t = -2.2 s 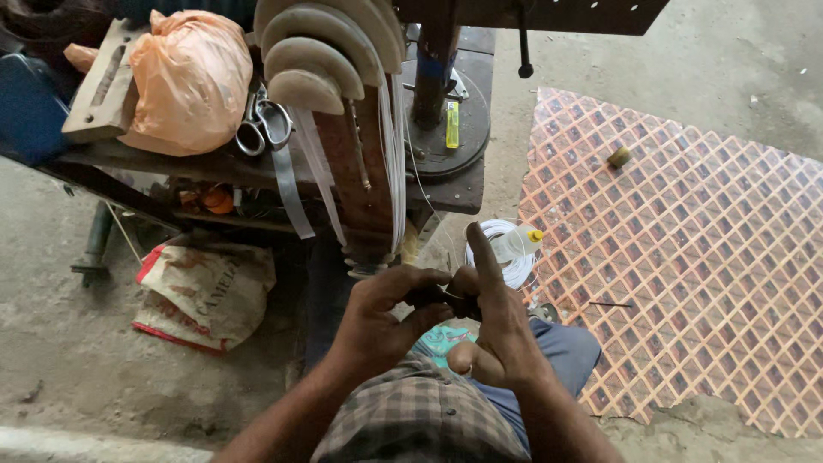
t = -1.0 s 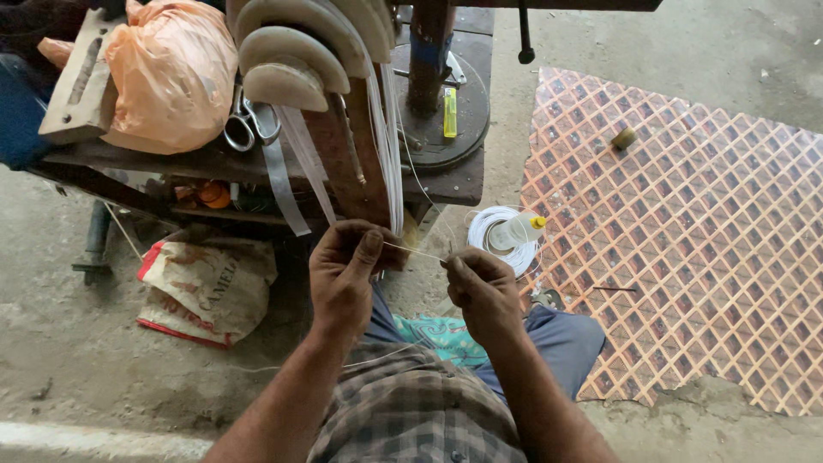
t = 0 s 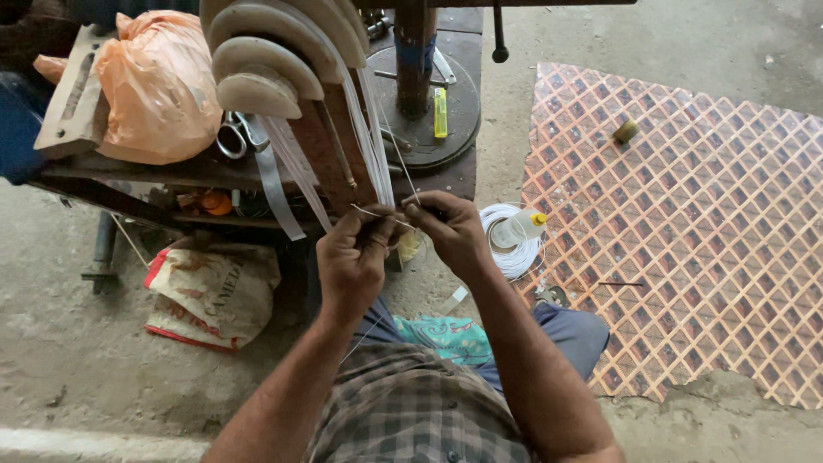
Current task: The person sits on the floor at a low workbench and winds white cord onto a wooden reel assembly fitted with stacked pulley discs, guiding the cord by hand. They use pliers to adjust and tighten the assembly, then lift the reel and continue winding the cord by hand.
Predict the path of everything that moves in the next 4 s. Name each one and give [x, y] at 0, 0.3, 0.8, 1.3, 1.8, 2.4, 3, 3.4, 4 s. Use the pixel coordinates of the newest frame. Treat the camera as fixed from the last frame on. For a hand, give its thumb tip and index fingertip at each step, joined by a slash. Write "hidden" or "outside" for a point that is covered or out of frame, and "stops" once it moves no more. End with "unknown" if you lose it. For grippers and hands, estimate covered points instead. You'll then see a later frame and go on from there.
length of thin white cord: [386, 217] [409, 220] [424, 218] [425, 211] [417, 208] [411, 201] [405, 146] [398, 139] [400, 139]
left hand: [392, 220]/[395, 215] [409, 215]/[413, 212] [421, 215]/[427, 212] [421, 204]/[427, 198] [407, 201]/[414, 196] [408, 204]/[414, 196] [379, 103]/[351, 81] [371, 109]/[353, 95] [372, 112]/[363, 111]
right hand: [412, 211]/[405, 204] [443, 247]/[428, 245] [453, 250]/[442, 259] [454, 247]/[444, 254] [464, 234]/[450, 238] [430, 224]/[427, 208] [462, 168]/[460, 161] [447, 138]/[444, 134] [468, 133]/[460, 122]

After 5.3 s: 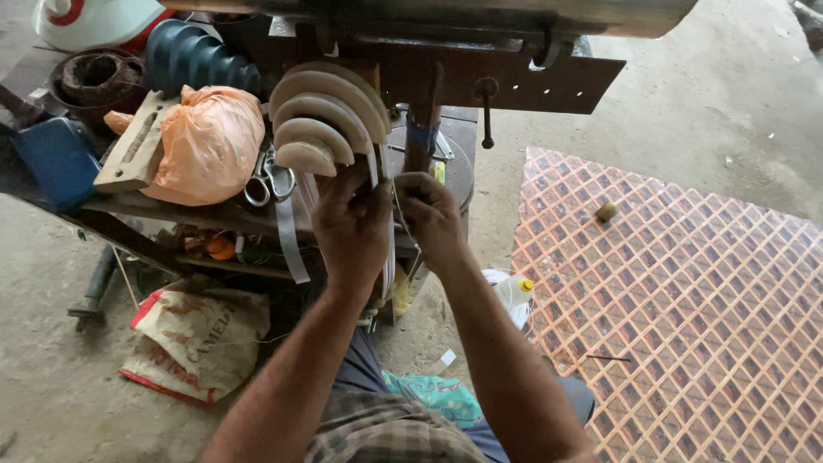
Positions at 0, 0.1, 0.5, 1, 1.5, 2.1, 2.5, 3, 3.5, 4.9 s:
left hand: [383, 187]/[376, 169] [383, 186]/[375, 172] [377, 187]/[373, 176] [392, 183]/[381, 171] [399, 170]/[377, 158] [386, 192]/[377, 197] [389, 195]/[385, 186] [389, 192]/[385, 179] [388, 208]/[383, 182] [384, 204]/[379, 183]
right hand: [404, 198]/[395, 186] [396, 196]/[388, 185] [402, 185]/[397, 174] [404, 187]/[404, 187] [411, 219]/[407, 205] [423, 202]/[423, 199] [418, 215]/[418, 211] [403, 205]/[400, 189] [396, 193]/[395, 187] [403, 185]/[398, 180]

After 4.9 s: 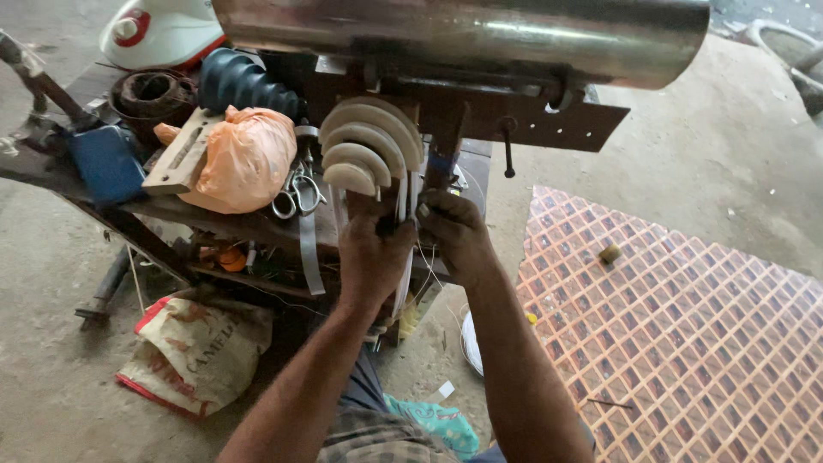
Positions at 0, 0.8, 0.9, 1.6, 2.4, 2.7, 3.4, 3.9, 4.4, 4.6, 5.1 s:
large metal scissors: [298, 188] [298, 188] [298, 188] [298, 188] [298, 188] [298, 188] [298, 188] [298, 188] [298, 188] [303, 185] [275, 211]
length of thin white cord: [417, 221] [419, 222] [419, 224] [422, 211] [421, 229] [422, 228] [426, 224] [415, 259] hidden hidden hidden
left hand: [406, 225]/[403, 206] [413, 220]/[406, 214] [413, 217]/[405, 212] [413, 224]/[408, 210] [419, 217]/[408, 201] [417, 216]/[406, 209] [419, 216]/[410, 213] [420, 217]/[408, 217] [286, 193]/[290, 199] [320, 207]/[304, 193] [255, 218]/[263, 220]
right hand: [423, 209]/[419, 205] [423, 220]/[421, 211] [424, 222]/[424, 215] [436, 214]/[430, 207] [433, 241]/[427, 235] [437, 240]/[429, 232] [438, 233]/[432, 229] [425, 285]/[426, 265] [511, 300]/[515, 284] [450, 335]/[451, 320] [389, 354]/[385, 335]

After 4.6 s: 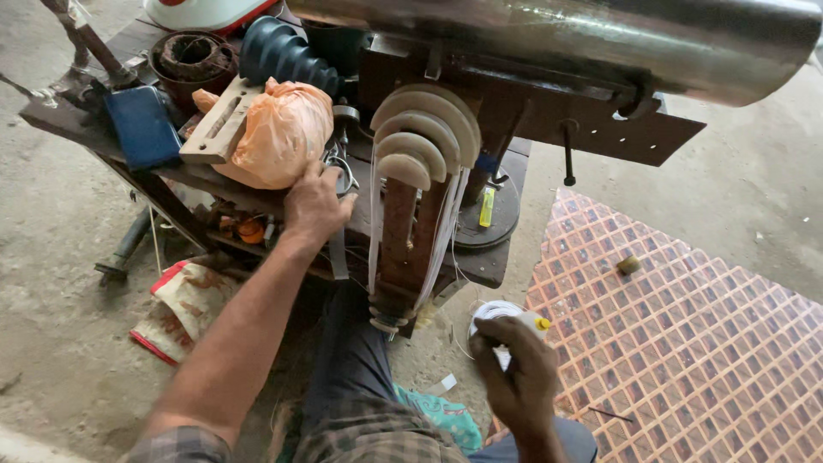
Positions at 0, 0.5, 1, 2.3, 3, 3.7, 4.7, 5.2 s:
large metal scissors: [337, 167] [310, 193] [347, 297] [503, 324] [445, 296] [445, 284] [520, 244] [505, 187]
length of thin white cord: hidden hidden hidden [460, 264] [531, 290] [525, 294] [444, 344] [407, 314]
left hand: [352, 192]/[337, 175] [289, 198]/[297, 201] [339, 353]/[347, 327] [479, 282]/[469, 288] [553, 295]/[543, 298] [543, 300]/[540, 302] [449, 365]/[459, 360] [432, 352]/[437, 353]
right hand: [479, 341]/[482, 325] [416, 353]/[412, 333] [343, 317]/[344, 318] [472, 349]/[502, 346] [420, 336]/[447, 312] [410, 335]/[433, 323] [501, 266]/[521, 285] [508, 199]/[515, 186]

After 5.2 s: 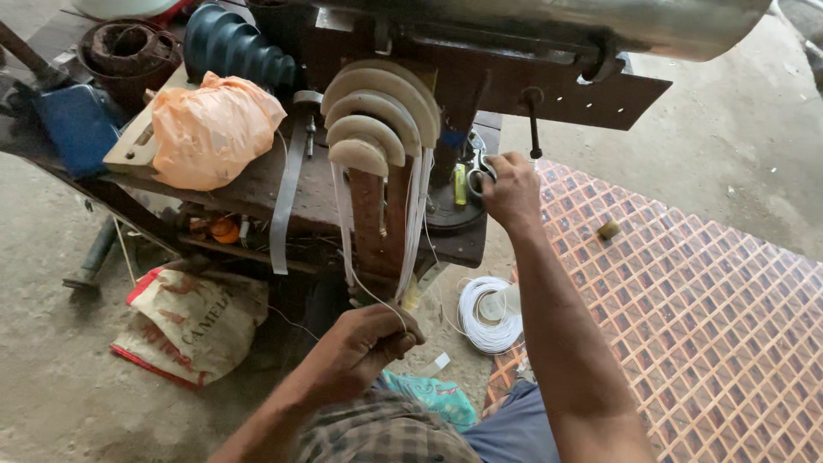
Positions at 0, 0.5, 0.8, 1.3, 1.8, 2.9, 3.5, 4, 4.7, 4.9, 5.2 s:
length of thin white cord: [383, 304] [387, 246] [458, 223] [477, 201] [484, 191] [472, 191] [484, 196] [455, 176] [457, 173] [454, 177] [455, 183]
left hand: [412, 340]/[417, 340] [407, 274]/[414, 272] [417, 198]/[396, 170] [420, 195]/[414, 178] [420, 206]/[418, 173] [415, 204]/[416, 178] [415, 203]/[416, 179] [401, 195]/[406, 173] [399, 192]/[407, 172] [418, 193]/[417, 172] [416, 188]/[406, 148]
right hand: [481, 175]/[488, 161] [434, 286]/[426, 270] [522, 266]/[523, 257] [534, 242]/[536, 230] [535, 237]/[537, 224] [518, 240]/[520, 226] [530, 252]/[529, 238] [489, 218]/[486, 211] [501, 211]/[496, 206] [501, 218]/[496, 215] [494, 221]/[491, 217]

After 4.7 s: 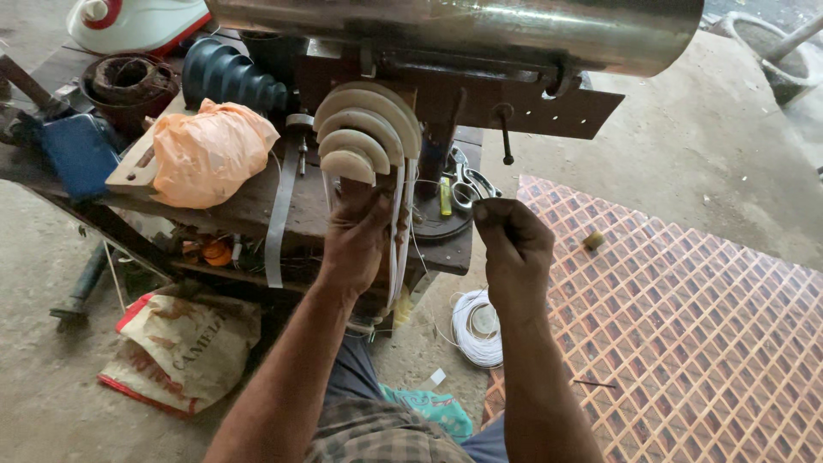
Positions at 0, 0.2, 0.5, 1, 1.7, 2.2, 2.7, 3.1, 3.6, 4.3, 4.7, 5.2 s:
large metal scissors: [467, 181] [467, 181] [467, 181] [467, 181] [467, 181] [467, 181] [467, 181] [467, 181] [463, 175] [462, 344] [456, 291] [442, 290]
length of thin white cord: [440, 183] [437, 186] [438, 191] [441, 194] [390, 238] [432, 230] [371, 234] [358, 261] [348, 259] [336, 258] [332, 254] [336, 251]
left hand: [387, 203]/[394, 184] [405, 203]/[403, 183] [402, 197]/[391, 160] [409, 204]/[396, 176] [403, 209]/[388, 178] [394, 199]/[406, 199] [403, 200]/[399, 189] [409, 207]/[400, 200] [401, 238]/[380, 201] [385, 225]/[374, 216] [375, 222]/[364, 218] [379, 216]/[363, 216]
right hand: [482, 216]/[477, 211] [481, 221]/[477, 219] [475, 224]/[472, 221] [480, 227]/[476, 225] [387, 298]/[384, 283] [462, 281]/[453, 265] [340, 309]/[335, 288] [409, 300]/[403, 280] [470, 191]/[474, 184] [499, 388]/[460, 380] [485, 334]/[468, 336] [442, 340]/[454, 338]

